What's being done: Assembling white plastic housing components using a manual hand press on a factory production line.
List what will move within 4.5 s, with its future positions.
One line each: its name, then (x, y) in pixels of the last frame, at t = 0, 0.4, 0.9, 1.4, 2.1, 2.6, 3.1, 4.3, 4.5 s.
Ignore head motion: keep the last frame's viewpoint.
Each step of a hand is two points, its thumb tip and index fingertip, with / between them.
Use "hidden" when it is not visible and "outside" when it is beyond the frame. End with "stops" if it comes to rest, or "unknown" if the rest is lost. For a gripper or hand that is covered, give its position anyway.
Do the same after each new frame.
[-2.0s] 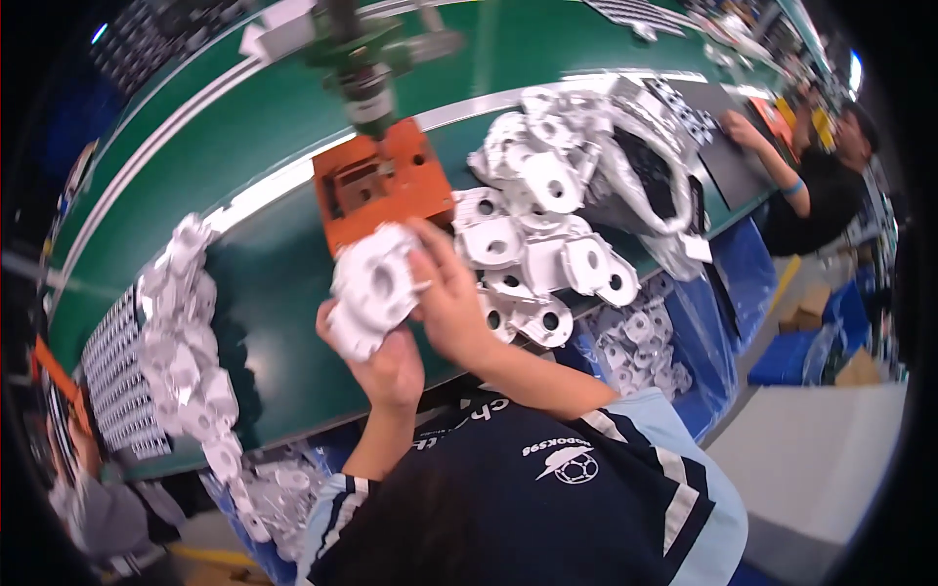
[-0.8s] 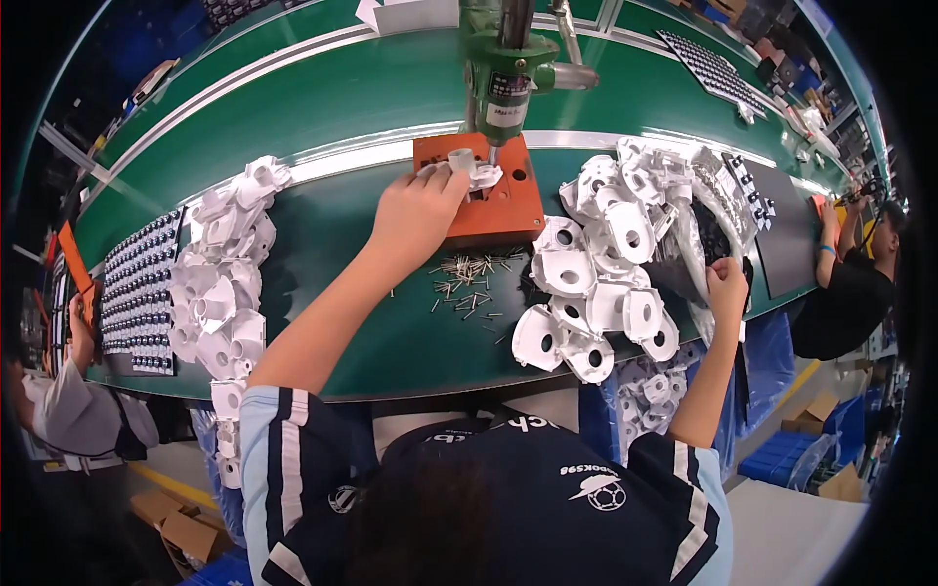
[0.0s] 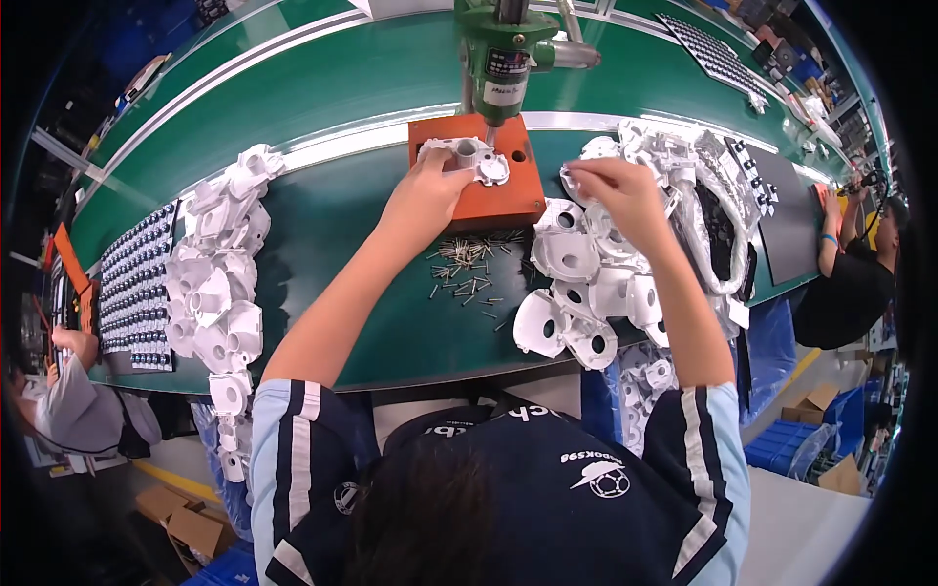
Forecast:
left hand: (458, 189)/(470, 173) (485, 214)/(473, 176) stops
right hand: (582, 174)/(574, 164) (504, 148)/(505, 141) (500, 163)/(502, 156) (510, 267)/(506, 255) (541, 232)/(549, 221) (553, 164)/(547, 153) (508, 142)/(510, 138) (505, 202)/(495, 151) (524, 188)/(518, 140)

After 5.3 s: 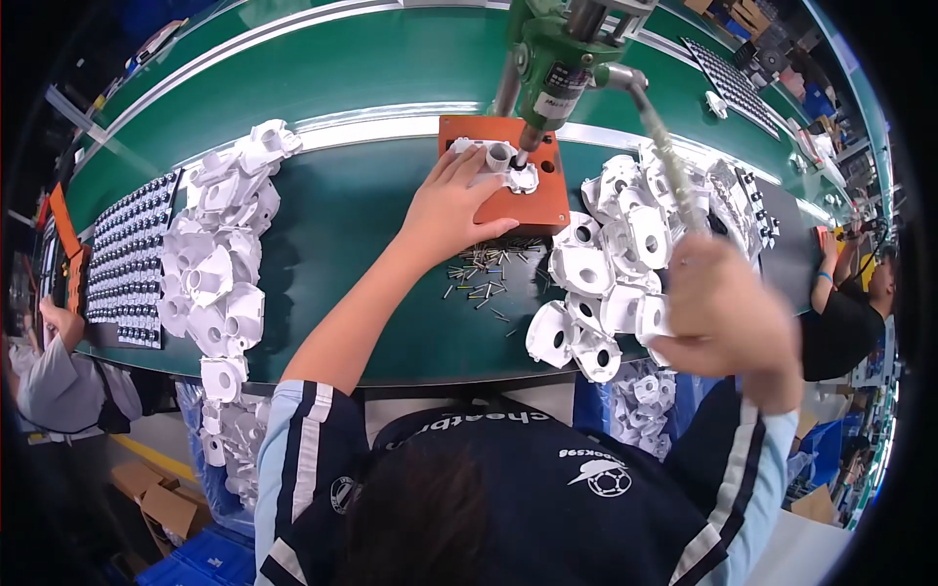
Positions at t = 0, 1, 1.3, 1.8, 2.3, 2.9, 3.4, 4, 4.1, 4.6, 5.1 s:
white plastic housing: (495, 164) (523, 141) (483, 138) (510, 163) (526, 164) (504, 157) (509, 163) (436, 73) (450, 71) (491, 95) (491, 95)
small black plastic wheel: (517, 163) (488, 124) (479, 113) (519, 154) (534, 162) (524, 164) hidden hidden hidden hidden hidden
metal hand press lever: (667, 154) (696, 50) (663, 45) (654, 45) (660, 49) (658, 171) (637, 52) (655, 53) stops
white plastic cover with hole: (648, 236) (648, 236) (648, 236) (648, 236) (648, 236) (648, 236) (648, 236) (665, 244) (664, 241) (713, 291) (600, 356)
white plastic cover with hole: (551, 335) (551, 335) (551, 335) (551, 335) (551, 335) (551, 335) (551, 335) (551, 335) (551, 335) (556, 327) (511, 276)
left hand: (510, 221)/(501, 175) (515, 141)/(517, 104) (479, 140)/(475, 104) (511, 172)/(501, 142) (511, 176)/(518, 143) (520, 213)/(502, 151) (530, 158)/(544, 126) (428, 68)/(411, 46) (439, 78)/(423, 62) (543, 317)/(532, 312) (494, 298)/(489, 254)
right hand: (654, 337)/(703, 332) outside outside outside outside (630, 349)/(659, 324) unknown

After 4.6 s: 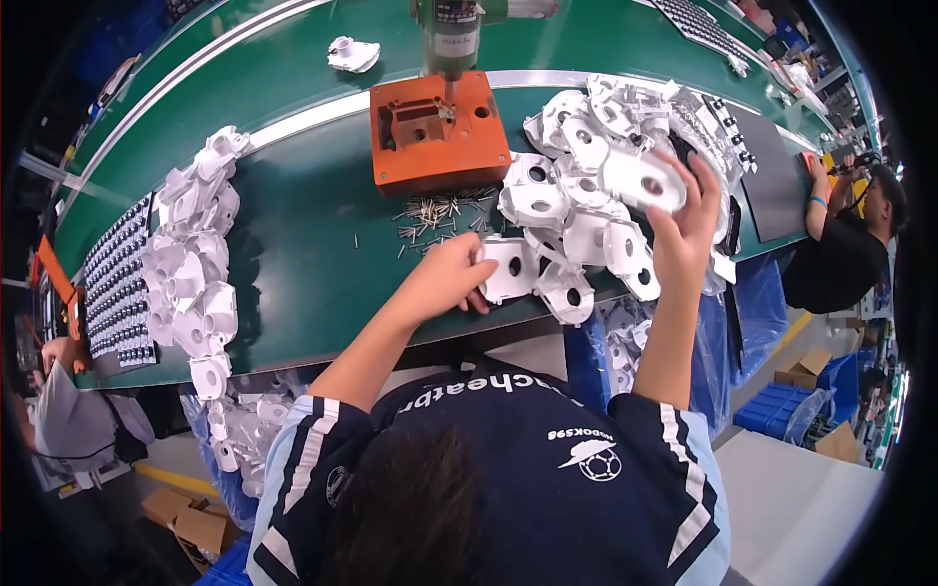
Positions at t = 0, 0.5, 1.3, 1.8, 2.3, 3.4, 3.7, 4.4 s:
white plastic cover with hole: (643, 180) (536, 285) (528, 296) (420, 339) (378, 296) hidden hidden hidden
white plastic cover with hole: (507, 270) (440, 224) (475, 237) stops
white plastic housing: (214, 312) (214, 312) (214, 312) (212, 288) (375, 289) (442, 109) (431, 118) (427, 122)
left hand: (494, 263)/(484, 261) (432, 252)/(420, 211) (336, 244)/(309, 227) (219, 276)/(216, 268) (359, 243)/(364, 272) (415, 129)/(422, 116) (424, 141)/(423, 135) (449, 169)/(429, 135)
right hand: (647, 207)/(688, 153) (559, 271)/(521, 223) (594, 263)/(579, 210) (477, 328)/(483, 235) (401, 322)/(394, 246) (636, 138)/(642, 127) (636, 134)/(642, 126) (456, 112)/(467, 107)

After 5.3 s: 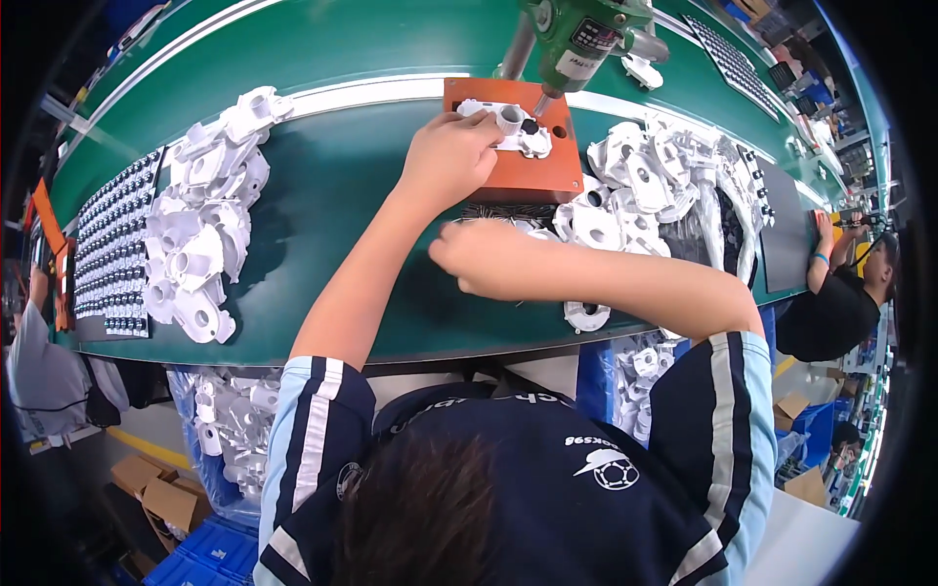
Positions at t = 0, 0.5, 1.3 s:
right hand: (469, 261)/(467, 252) (546, 120)/(547, 110) (557, 156)/(540, 122)

